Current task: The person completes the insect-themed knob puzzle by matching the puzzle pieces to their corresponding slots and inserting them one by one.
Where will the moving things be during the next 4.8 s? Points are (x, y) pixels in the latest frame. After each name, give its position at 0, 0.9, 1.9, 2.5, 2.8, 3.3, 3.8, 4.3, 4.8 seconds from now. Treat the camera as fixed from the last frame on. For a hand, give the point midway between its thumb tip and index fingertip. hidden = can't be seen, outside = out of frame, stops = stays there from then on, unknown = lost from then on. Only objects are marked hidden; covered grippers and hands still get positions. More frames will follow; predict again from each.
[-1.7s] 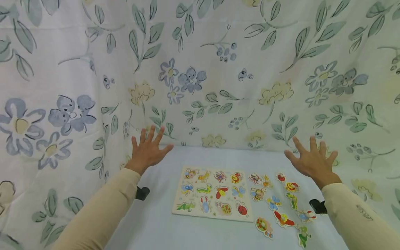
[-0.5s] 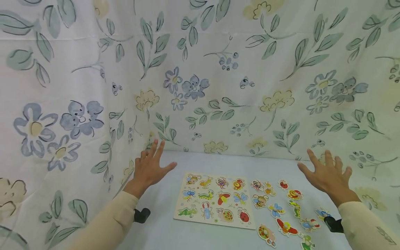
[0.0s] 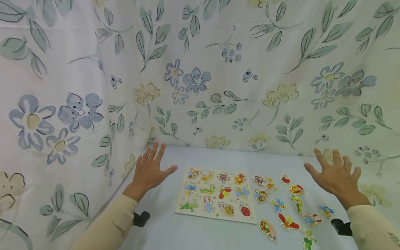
left hand: (169, 155) (178, 181) (185, 197) (183, 201) stops
right hand: (314, 156) (316, 164) (321, 173) (324, 178) (326, 178) (327, 171) (318, 166) (311, 166) (294, 170)

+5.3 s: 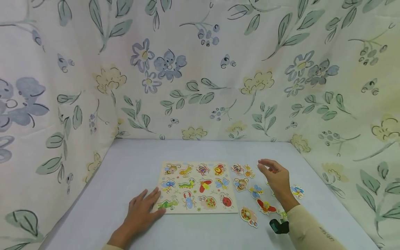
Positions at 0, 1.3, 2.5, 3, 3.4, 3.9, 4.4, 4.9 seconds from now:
bee puzzle piece: (241, 185) (241, 185) (240, 186) (239, 177) (238, 172) (235, 170) (228, 166) (216, 163)
right hand: (260, 164) (242, 183) (241, 186) (239, 177) (239, 171) (236, 170) (229, 168) (218, 164)

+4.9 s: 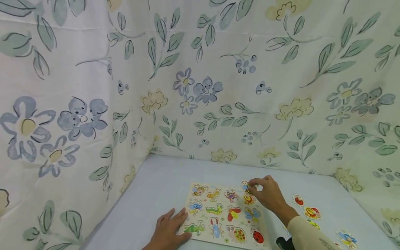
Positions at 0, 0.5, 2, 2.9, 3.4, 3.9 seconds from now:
bee puzzle piece: (248, 187) (236, 183) (208, 181) (197, 188) (195, 191) (195, 192)
right hand: (249, 188) (236, 185) (208, 181) (198, 186) (196, 189) (197, 191)

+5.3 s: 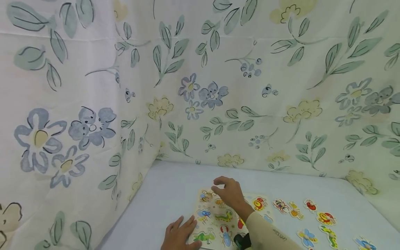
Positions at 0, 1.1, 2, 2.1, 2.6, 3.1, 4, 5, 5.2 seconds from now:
orange ant puzzle piece: (296, 211) (296, 211) (296, 211) (296, 211) (296, 211) (296, 211) (296, 209) (301, 197) (298, 194)
right hand: (212, 186) (266, 175) (302, 180) (303, 182) (300, 197) (298, 205) (296, 208) (302, 194) (298, 191)

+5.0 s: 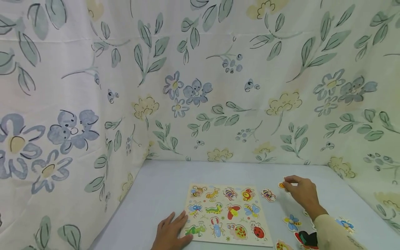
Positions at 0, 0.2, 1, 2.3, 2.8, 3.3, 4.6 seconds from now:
orange ant puzzle piece: (284, 185) (281, 183) (266, 178) (237, 175) (224, 178) (215, 183) (209, 195)
right hand: (286, 183) (282, 181) (268, 175) (238, 173) (224, 177) (215, 181) (209, 192)

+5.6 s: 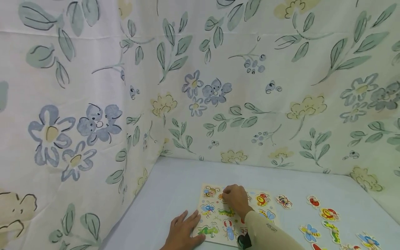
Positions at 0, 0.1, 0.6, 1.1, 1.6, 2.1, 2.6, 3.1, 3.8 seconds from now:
right hand: (222, 195) (222, 195) (223, 197) (227, 186) (245, 172) (269, 164) (287, 167) (293, 180) (289, 194)

